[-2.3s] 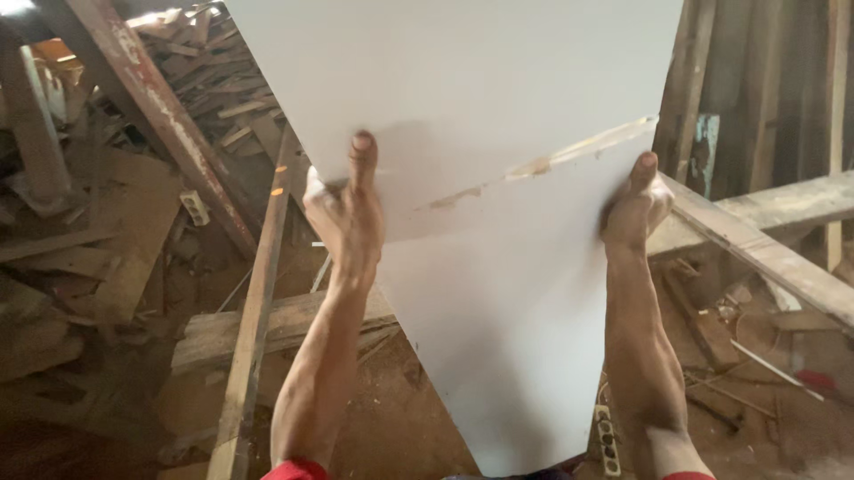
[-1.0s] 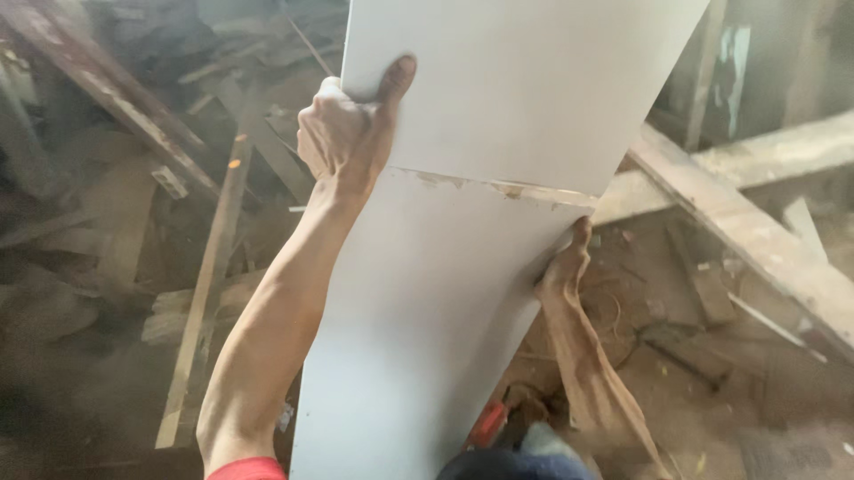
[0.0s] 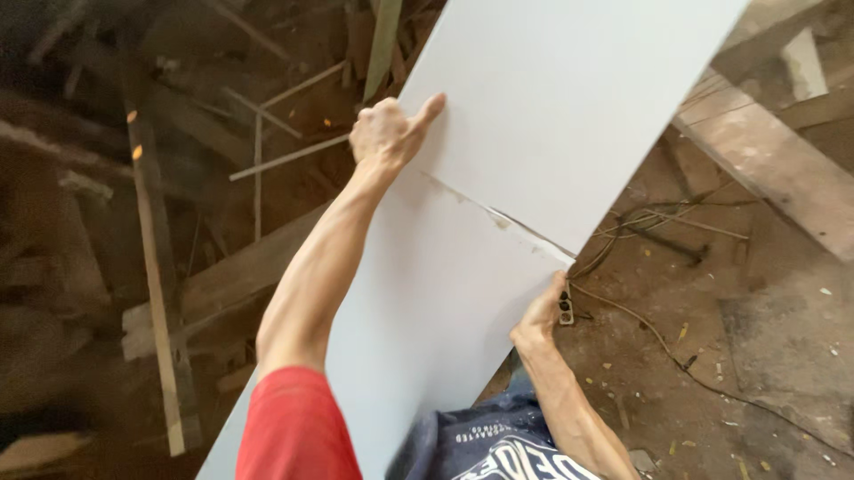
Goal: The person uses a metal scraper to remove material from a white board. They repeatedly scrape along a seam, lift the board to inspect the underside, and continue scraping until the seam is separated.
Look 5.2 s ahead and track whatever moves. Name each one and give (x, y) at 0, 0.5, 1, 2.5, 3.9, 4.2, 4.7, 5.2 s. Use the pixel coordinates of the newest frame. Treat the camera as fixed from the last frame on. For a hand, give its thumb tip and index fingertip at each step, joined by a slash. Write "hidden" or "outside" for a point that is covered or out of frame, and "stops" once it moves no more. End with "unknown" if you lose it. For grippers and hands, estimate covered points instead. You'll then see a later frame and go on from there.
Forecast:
long white board: (480, 213) (467, 218) (436, 218) (400, 221) hidden hidden (399, 184) (390, 243)
flat metal scraper blade: hidden hidden hidden hidden (562, 215) (563, 212) (555, 266) (527, 302)
left hand: (444, 99)/(399, 135) (438, 105)/(398, 132) (416, 113)/(383, 135) (404, 109)/(371, 84) (533, 245)/(530, 245) (526, 248)/(524, 247) (525, 287)/(523, 284) (417, 228)/(386, 212)
right hand: (562, 276)/(543, 270) (524, 278)/(511, 269) (463, 278)/(454, 270) (412, 247)/(407, 267) (550, 226)/(553, 231) (548, 217)/(548, 219) (553, 263)/(550, 260) (531, 299)/(525, 288)

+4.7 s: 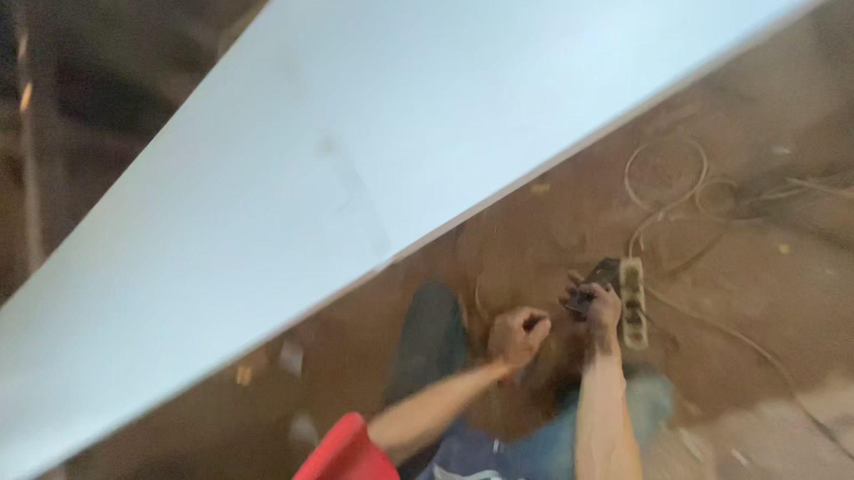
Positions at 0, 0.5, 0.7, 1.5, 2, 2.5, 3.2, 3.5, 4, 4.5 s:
long white board: (340, 167) (329, 260) (327, 268) (329, 304) (332, 308) (341, 298) (339, 298) (341, 306) (348, 304) (340, 305)
flat metal scraper blade: (591, 288) (563, 401) (467, 273) (343, 145) (340, 150) (365, 111) (358, 153) (350, 170) (329, 172) (321, 173)
left hand: (547, 324)/(543, 319) (335, 232)/(282, 203) (347, 225)/(297, 187) (330, 211)/(309, 180) (318, 203)/(309, 175) (325, 207)/(298, 171) (320, 204)/(300, 169) (321, 205)/(304, 173) (320, 202)/(299, 168) (301, 199)/(290, 178)
right hand: (587, 282)/(583, 278) (574, 396)/(556, 363) (464, 288)/(477, 269) (326, 164)/(344, 120) (321, 171)/(332, 157) (345, 110)/(360, 111) (334, 174)/(346, 183) (329, 185)/(343, 189) (312, 186)/(321, 181) (307, 188)/(312, 189)

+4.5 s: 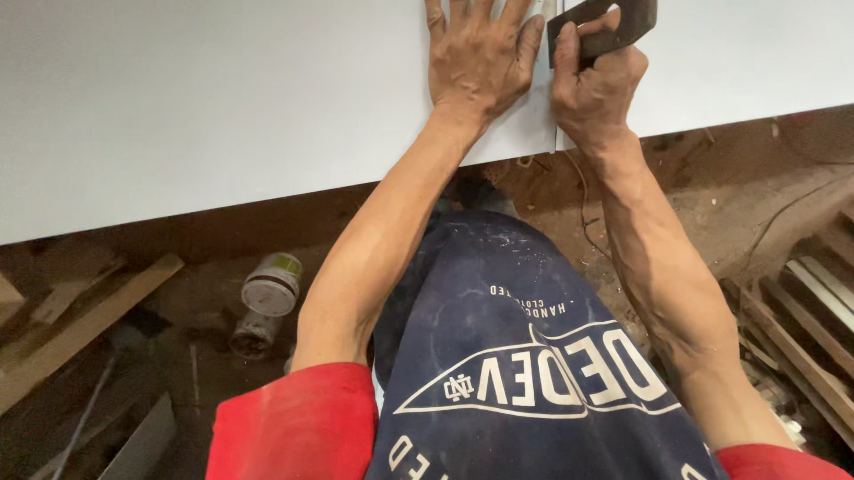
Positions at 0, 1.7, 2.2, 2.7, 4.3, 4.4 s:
long white board: (414, 80) hidden hidden (419, 92) hidden (416, 109)
flat metal scraper blade: (602, 25) (627, 46) (597, 46) (631, 58) (590, 73) (617, 81)
right hand: (567, 24)/(575, 32) (582, 47)/(585, 58) (566, 56)/(570, 62) (587, 65)/(589, 74) (564, 78)/(570, 85) (574, 83)/(578, 92)

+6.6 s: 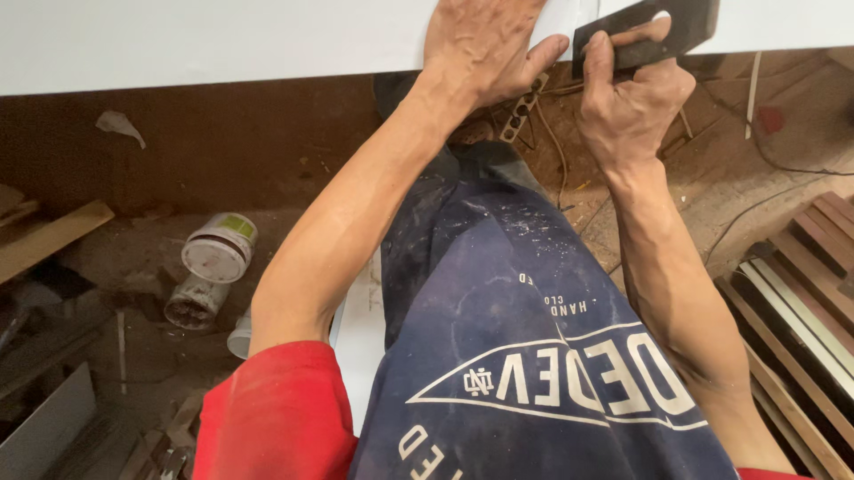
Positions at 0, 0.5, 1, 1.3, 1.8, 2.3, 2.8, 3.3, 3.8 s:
long white board: hidden hidden hidden (404, 28) (410, 10) (406, 7) (416, 9) outside outside
flat metal scraper blade: (645, 32) (635, 26) (638, 56) (640, 46) (652, 18) (648, 34) (619, 24) outside outside
right hand: (601, 33)/(608, 43) (607, 12)/(612, 27) (602, 59)/(604, 61) (601, 50)/(603, 55) (619, 19)/(620, 25) (609, 38)/(614, 45) (589, 29)/(592, 39) outside outside

